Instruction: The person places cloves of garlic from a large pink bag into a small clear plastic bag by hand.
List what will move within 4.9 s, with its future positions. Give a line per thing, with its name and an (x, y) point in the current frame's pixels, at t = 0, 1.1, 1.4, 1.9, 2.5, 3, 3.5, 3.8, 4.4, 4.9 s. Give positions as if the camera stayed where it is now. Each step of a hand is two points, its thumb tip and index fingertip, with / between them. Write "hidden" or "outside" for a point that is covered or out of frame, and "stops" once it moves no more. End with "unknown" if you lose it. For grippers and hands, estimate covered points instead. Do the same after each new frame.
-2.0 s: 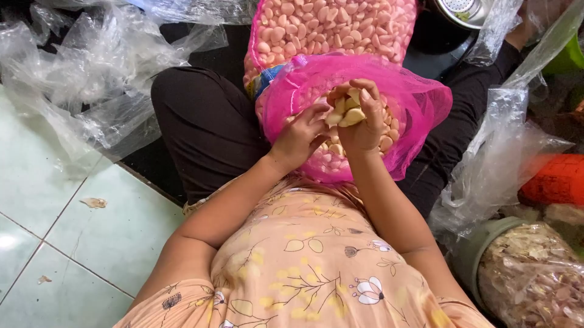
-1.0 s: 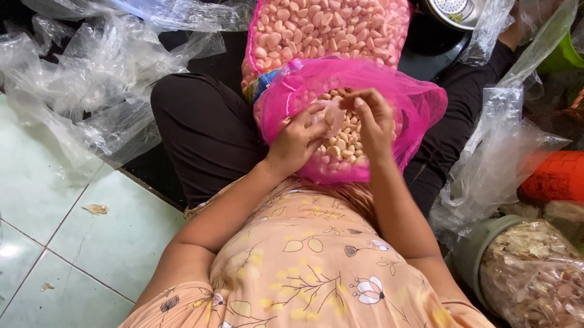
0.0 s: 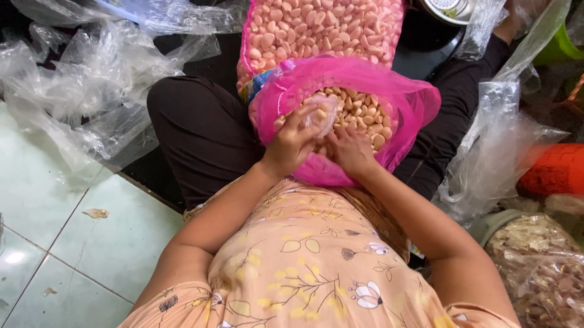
small clear plastic bag: (318, 114) (326, 118) (324, 117) (325, 119) (319, 136) (355, 159) (337, 147) (332, 141) (327, 133) (320, 149)
handful of garlic cloves: hidden (373, 124) (353, 105) hidden hidden hidden hidden hidden hidden hidden
left hand: (321, 134)/(320, 130) (330, 137)/(326, 132) (336, 137)/(331, 135) (335, 139)/(332, 137) (326, 159)/(321, 111) (337, 165)/(342, 175) (339, 166)/(326, 128) (314, 139)/(322, 151) (319, 143)/(321, 139) (315, 141)/(313, 143)
right hand: (329, 146)/(332, 138) (397, 101)/(378, 103) (379, 88)/(358, 85) (371, 96)/(347, 93) (320, 145)/(334, 150) (500, 104)/(494, 117) (348, 154)/(350, 149) (317, 161)/(328, 162) (324, 145)/(327, 148) (322, 144)/(320, 140)

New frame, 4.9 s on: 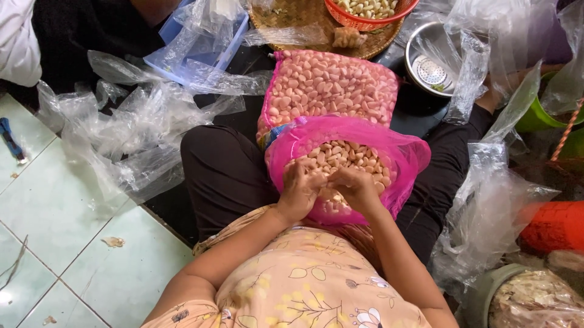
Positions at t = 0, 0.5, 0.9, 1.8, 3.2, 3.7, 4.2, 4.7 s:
small clear plastic bag: (328, 190) (331, 186) (327, 188) (327, 186) (353, 79) hidden hidden hidden
small clear plastic bag: hidden hidden hidden hidden hidden hidden (478, 180) (388, 145)
left hand: (323, 182)/(322, 184) (325, 190)/(327, 188) (323, 188)/(328, 185) (321, 181)/(319, 176) (280, 149)/(284, 146) (289, 157)/(292, 152) (310, 179)/(308, 173) (355, 194)/(351, 195)
right hand: (329, 186)/(328, 182) (324, 177)/(326, 176) (327, 180)/(325, 177) (326, 186)/(327, 178) (377, 78)/(361, 77) (350, 110)/(351, 92) (451, 197)/(454, 196) (357, 194)/(364, 196)

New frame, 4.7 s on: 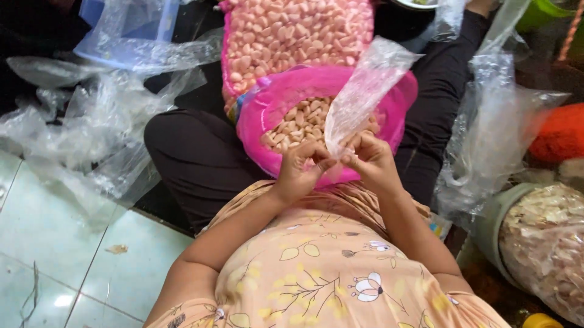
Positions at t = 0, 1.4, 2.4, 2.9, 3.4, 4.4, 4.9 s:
small clear plastic bag: (365, 96) (340, 116) (310, 152) (319, 149) (295, 134) stops
left hand: (337, 160)/(332, 162) (304, 148)/(293, 159) (300, 148)/(302, 138) (319, 168)/(310, 157) (295, 152)/(298, 147) (292, 146)/(292, 148) (292, 147)/(292, 146)
right hand: (341, 158)/(349, 158) (321, 153)/(330, 149) (310, 165)/(316, 143) (331, 153)/(329, 151) (298, 118)/(297, 105) (294, 109)/(308, 105) (302, 129)/(310, 113)

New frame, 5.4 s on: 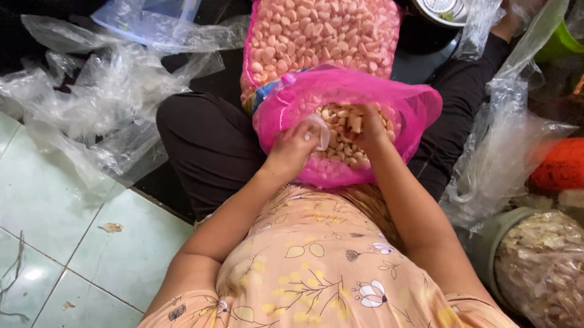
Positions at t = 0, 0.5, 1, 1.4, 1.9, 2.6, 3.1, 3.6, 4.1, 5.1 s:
small clear plastic bag: (315, 130) (332, 136) (332, 135) (330, 135) (326, 133) (316, 126) (314, 125) (321, 125) (333, 128) (334, 132)
handful of garlic cloves: (355, 121) (366, 127) (353, 120) (344, 121) hidden hidden hidden hidden hidden hidden
handful of garlic cloves: hidden hidden hidden hidden hidden hidden hidden hidden (363, 137) (346, 126)
left hand: (317, 148)/(317, 142) (331, 152)/(328, 146) (336, 153)/(334, 149) (335, 152)/(333, 149) (333, 153)/(333, 150) (325, 142)/(324, 140) (321, 142)/(322, 140) (328, 140)/(327, 135) (337, 147)/(335, 142) (345, 154)/(340, 150)
right hand: (348, 99)/(341, 109) (380, 107)/(366, 115) (358, 109)/(349, 99) (362, 111)/(349, 103) (344, 130)/(324, 109) (325, 126)/(323, 104) (323, 148)/(332, 132) (330, 147)/(335, 140) (374, 112)/(363, 116) (373, 108)/(357, 107)

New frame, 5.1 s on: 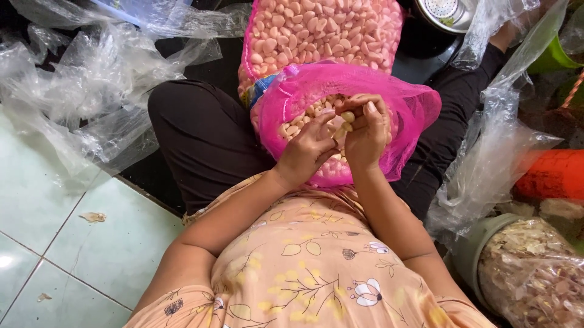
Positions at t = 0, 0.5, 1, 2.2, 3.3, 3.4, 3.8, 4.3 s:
small clear plastic bag: (333, 128) (330, 132) (340, 155) (345, 161) (347, 144) (346, 136) (338, 155) (334, 153)
left hand: (343, 150)/(338, 146) (337, 150)/(333, 146) (349, 190)/(349, 137) (305, 184)/(305, 185) (335, 157)/(333, 149) (335, 153)/(336, 146) (335, 159)/(338, 157) (331, 152)/(334, 148)
right hand: (374, 105)/(358, 103) (357, 130)/(321, 110) (340, 173)/(350, 166) (501, 145)/(464, 147) (343, 160)/(346, 159) (345, 156)/(343, 155) (334, 143)/(340, 138) (324, 152)/(331, 140)

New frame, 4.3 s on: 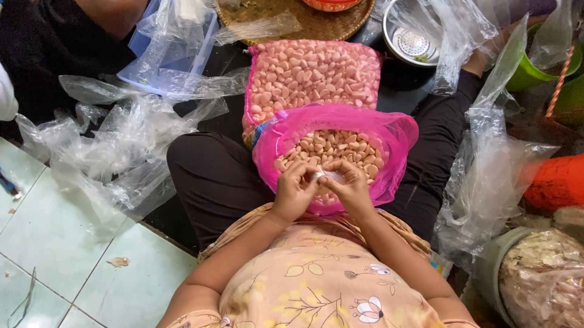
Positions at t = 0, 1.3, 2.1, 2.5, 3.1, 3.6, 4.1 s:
small clear plastic bag: (324, 180) (323, 178) (345, 126) (333, 68) hidden hidden hidden
small clear plastic bag: hidden hidden hidden hidden hidden (439, 140) (319, 154)
left hand: (321, 180)/(323, 176) (320, 177)/(321, 177) (282, 157)/(287, 156) (296, 165)/(300, 165) (306, 178)/(308, 172) (337, 186)/(335, 160) (299, 142)/(268, 108)
right hand: (315, 181)/(321, 170) (321, 169)/(325, 168) (365, 96)/(353, 111) (369, 70)/(345, 61) (442, 150)/(450, 143) (444, 160)/(439, 159) (377, 190)/(373, 182)

